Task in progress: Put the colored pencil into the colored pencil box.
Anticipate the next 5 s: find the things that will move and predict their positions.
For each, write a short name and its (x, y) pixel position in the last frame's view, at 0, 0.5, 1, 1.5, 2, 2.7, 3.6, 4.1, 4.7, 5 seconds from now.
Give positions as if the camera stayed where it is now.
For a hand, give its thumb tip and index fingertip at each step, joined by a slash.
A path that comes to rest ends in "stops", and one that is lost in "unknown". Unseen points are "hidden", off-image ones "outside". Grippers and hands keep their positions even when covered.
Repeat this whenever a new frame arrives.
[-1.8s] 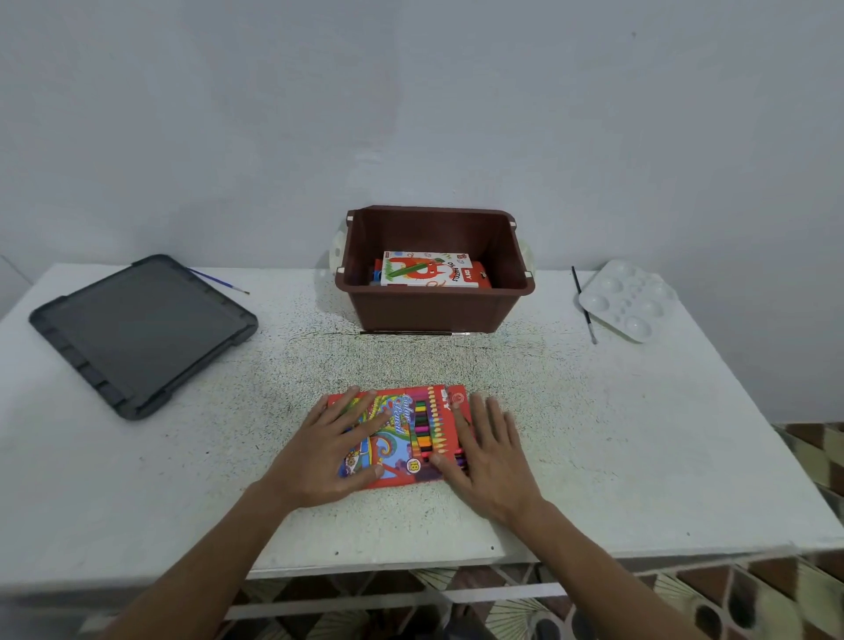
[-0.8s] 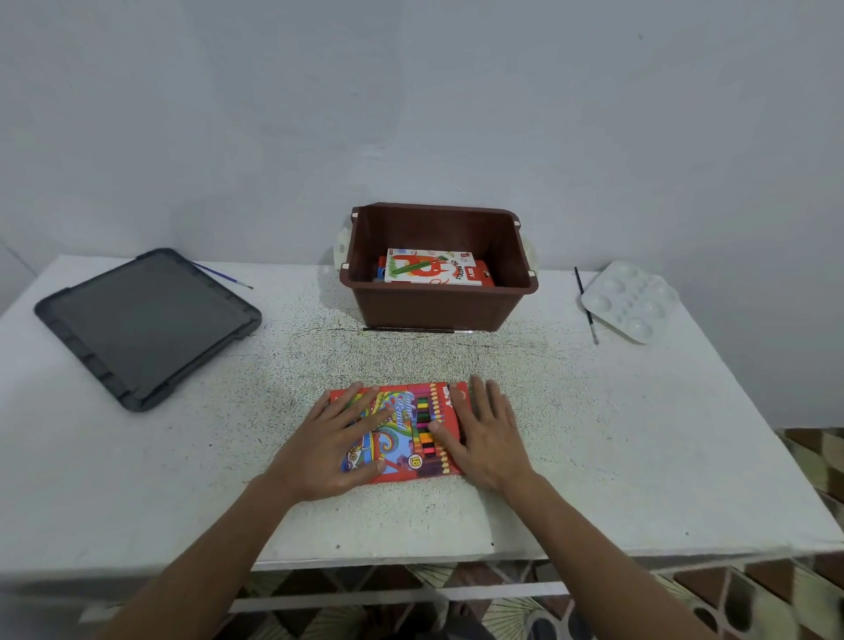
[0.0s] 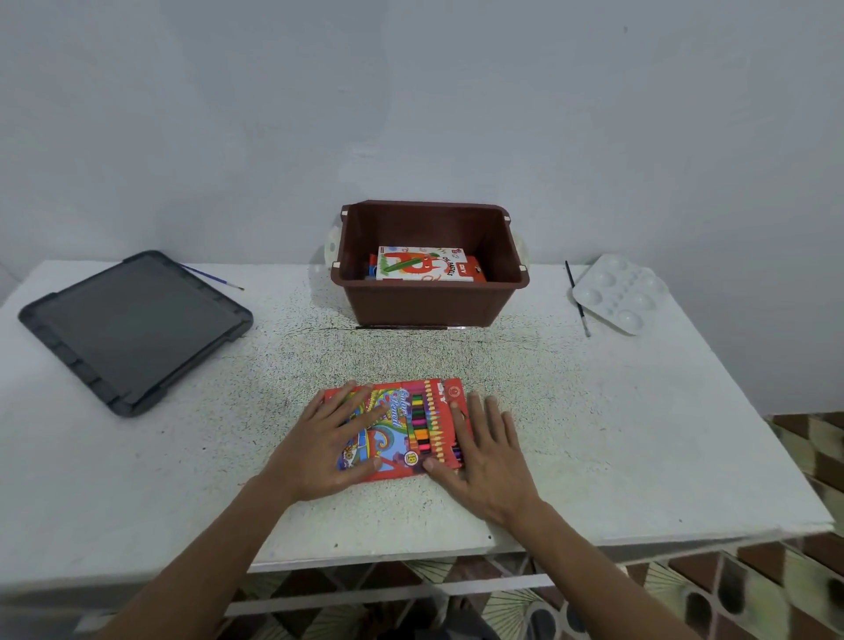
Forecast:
right hand: (430, 460)/(458, 399) (438, 478)/(467, 411) (440, 485)/(471, 417) (431, 486)/(467, 424) (429, 463)/(460, 399) (429, 427)/(453, 373) (430, 417)/(452, 378) (405, 431)/(435, 381) (389, 433)/(424, 385) (398, 426)/(430, 380)

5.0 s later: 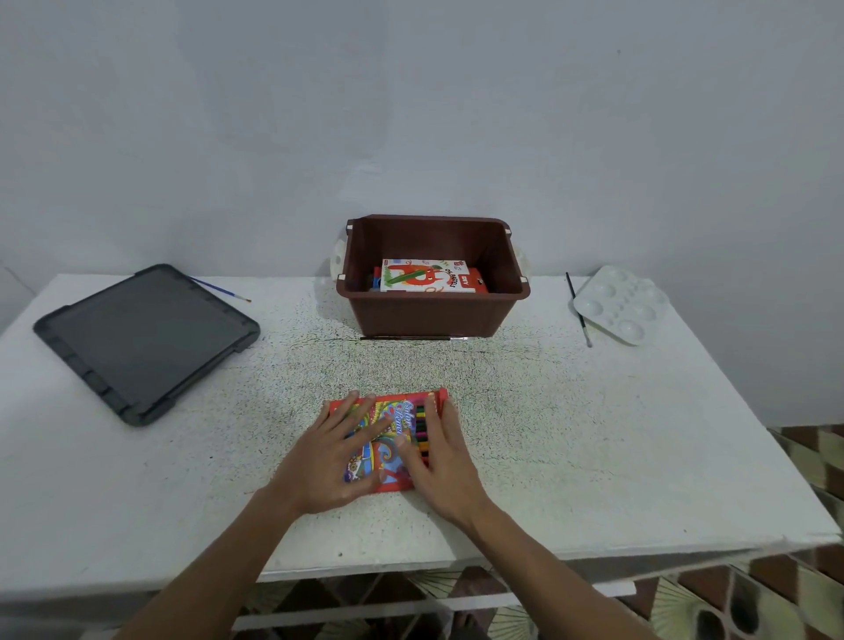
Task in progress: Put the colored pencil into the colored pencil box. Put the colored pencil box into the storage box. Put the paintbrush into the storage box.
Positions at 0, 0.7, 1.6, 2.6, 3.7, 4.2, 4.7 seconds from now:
red colored pencil box: (389, 442) (405, 423) (436, 258) (442, 276) (433, 275) stops
black paintbrush: (578, 309) (578, 309) (578, 309) (578, 309) (538, 323) (574, 311) (565, 316)
left hand: (385, 470)/(389, 414) (369, 414)/(353, 396) (408, 231)/(402, 229) (432, 259)/(432, 246) (490, 376)/(490, 364) (448, 358)/(438, 351) (433, 366)/(425, 352)
right hand: (401, 435)/(433, 390) (451, 400)/(462, 370) (473, 223)/(482, 212) (481, 236)/(475, 227) (596, 343)/(591, 345) (621, 299)/(620, 299) (596, 283)/(593, 286)

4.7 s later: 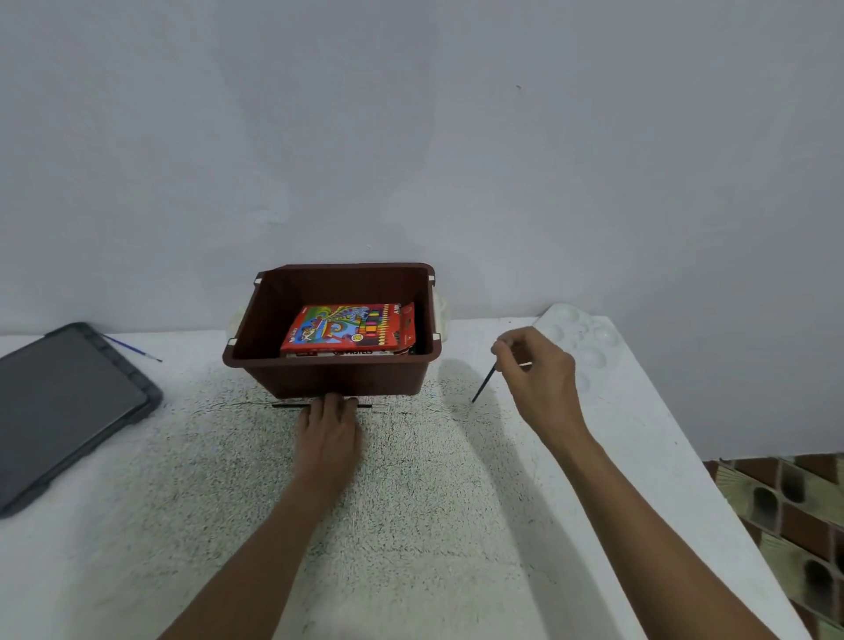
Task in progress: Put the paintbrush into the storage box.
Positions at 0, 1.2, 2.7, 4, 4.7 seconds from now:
black paintbrush: (492, 372) (427, 426) (226, 424) (253, 412) (318, 449)
black paintbrush: (330, 406) (411, 428) (194, 420) (224, 409) (298, 453)
blue paintbrush: (131, 347) (131, 347) (126, 348) (180, 355) (292, 434)
left hand: (349, 430)/(343, 412) (409, 413)/(409, 400) (122, 361)/(140, 349) (171, 335)/(172, 329) (275, 410)/(272, 405)
right hand: (502, 345)/(498, 349) (417, 418)/(404, 423) (191, 405)/(180, 411) (219, 399)/(208, 402) (290, 437)/(279, 446)

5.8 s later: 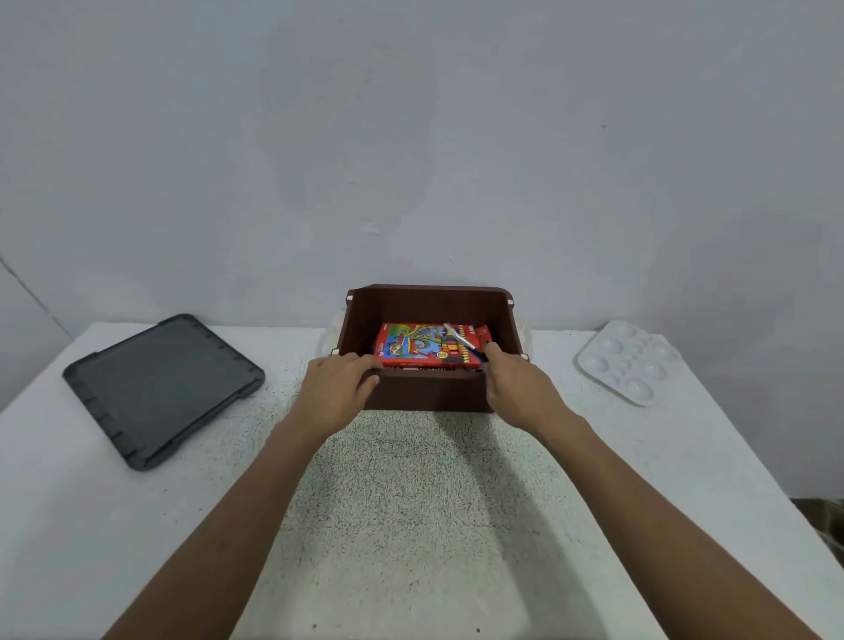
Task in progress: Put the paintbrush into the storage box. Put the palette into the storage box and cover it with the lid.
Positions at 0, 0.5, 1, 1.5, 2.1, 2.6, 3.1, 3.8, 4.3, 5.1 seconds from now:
brown storage box: (430, 348) (432, 416) (429, 441) (434, 437) stops
white paint palette: (626, 362) (626, 362) (626, 362) (626, 362) (626, 362) (626, 362) (626, 362) (626, 362) (633, 361) (600, 336)
black paintbrush: (475, 351) (477, 421) (460, 417) (491, 403) (474, 409) hidden hidden hidden hidden hidden
black paintbrush: (475, 351) (477, 421) (460, 417) (491, 407) (474, 413) hidden hidden hidden hidden hidden
blue paintbrush: (472, 348) (474, 419) (457, 415) (450, 407) (443, 399) (423, 397) hidden hidden hidden hidden
left hand: (375, 371)/(381, 362) (371, 462)/(374, 452) (359, 416)/(357, 403) (338, 406)/(349, 379) (343, 406)/(351, 383) (343, 404)/(351, 383) (397, 372)/(397, 361) (597, 352)/(593, 343) (596, 365)/(582, 361) (551, 295)/(558, 297)
right hand: (486, 368)/(487, 365) (496, 441)/(495, 431) (472, 430)/(475, 420) (422, 419)/(424, 398) (412, 423)/(430, 420) (420, 433)/(430, 411) (508, 364)/(497, 354) (672, 376)/(656, 369) (672, 406)/(658, 392) (679, 344)/(681, 325)

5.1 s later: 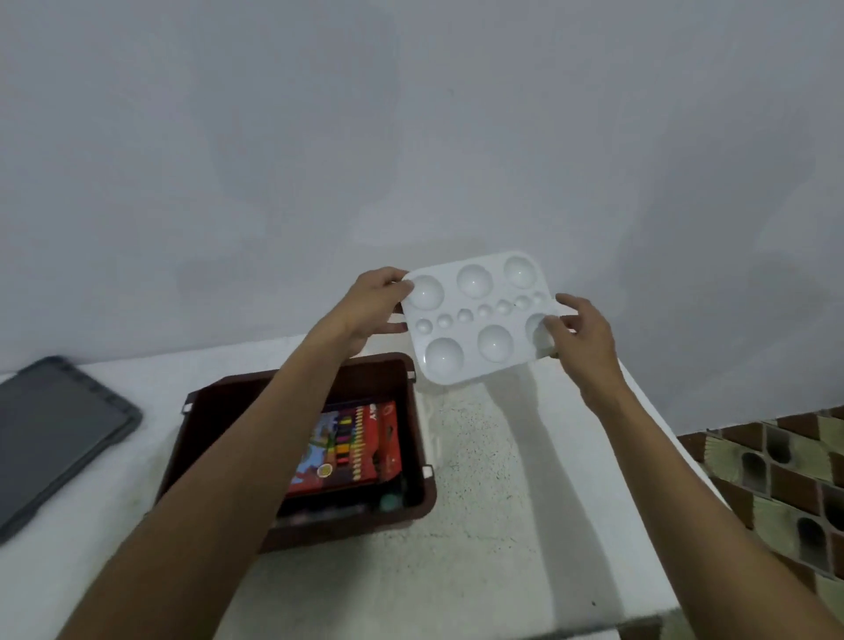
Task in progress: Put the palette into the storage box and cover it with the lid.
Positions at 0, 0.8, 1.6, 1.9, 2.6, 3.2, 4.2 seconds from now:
gray plastic lid: (50, 435) (50, 435) (50, 435) (50, 435) (50, 435) (50, 435) (78, 414)
white paint palette: (477, 317) (268, 408) (294, 452) (294, 459) stops
left hand: (410, 284)/(421, 284) (169, 392)/(176, 394) (228, 483)/(261, 451) (239, 501)/(266, 454) (154, 440)/(176, 428) outside outside
right hand: (552, 315)/(555, 294) (353, 384)/(347, 380) (376, 467)/(339, 455) (367, 485)/(339, 447) (268, 423)/(261, 398) (78, 414)/(85, 402) (94, 381)/(115, 356)

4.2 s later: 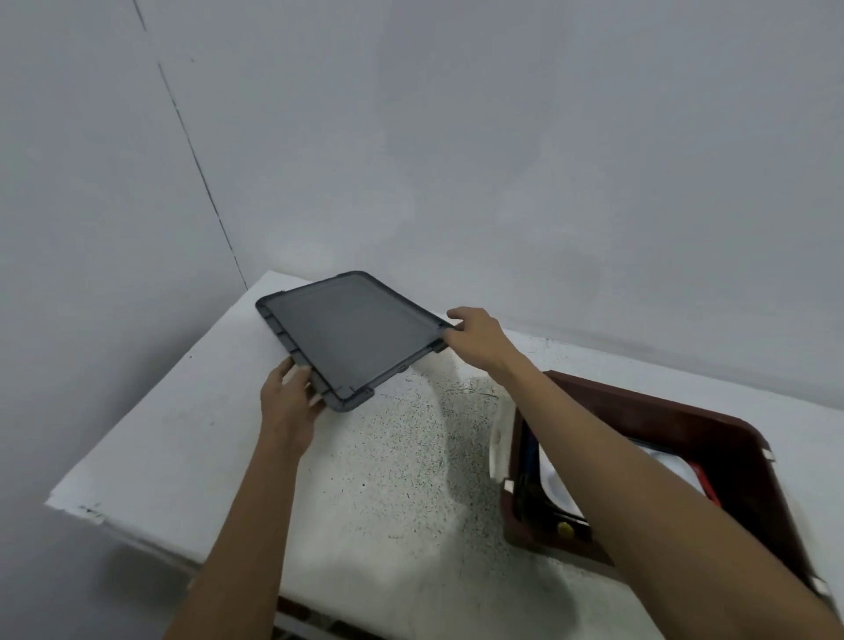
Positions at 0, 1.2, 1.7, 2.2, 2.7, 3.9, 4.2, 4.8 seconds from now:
gray plastic lid: (353, 335) (742, 351) (674, 418) (644, 469) (638, 482) (630, 479) stops
left hand: (309, 372)/(303, 358) (667, 411)/(695, 380) (561, 371)/(543, 348) (536, 403)/(523, 383) (528, 414)/(519, 393) (694, 475)/(671, 407) stops
right hand: (446, 330)/(451, 310) outside/(834, 326) (829, 440)/(819, 399) (788, 483)/(785, 465) (779, 496)/(774, 484) (774, 494)/(776, 538) (781, 499)/(789, 501) (800, 507)/(797, 508)

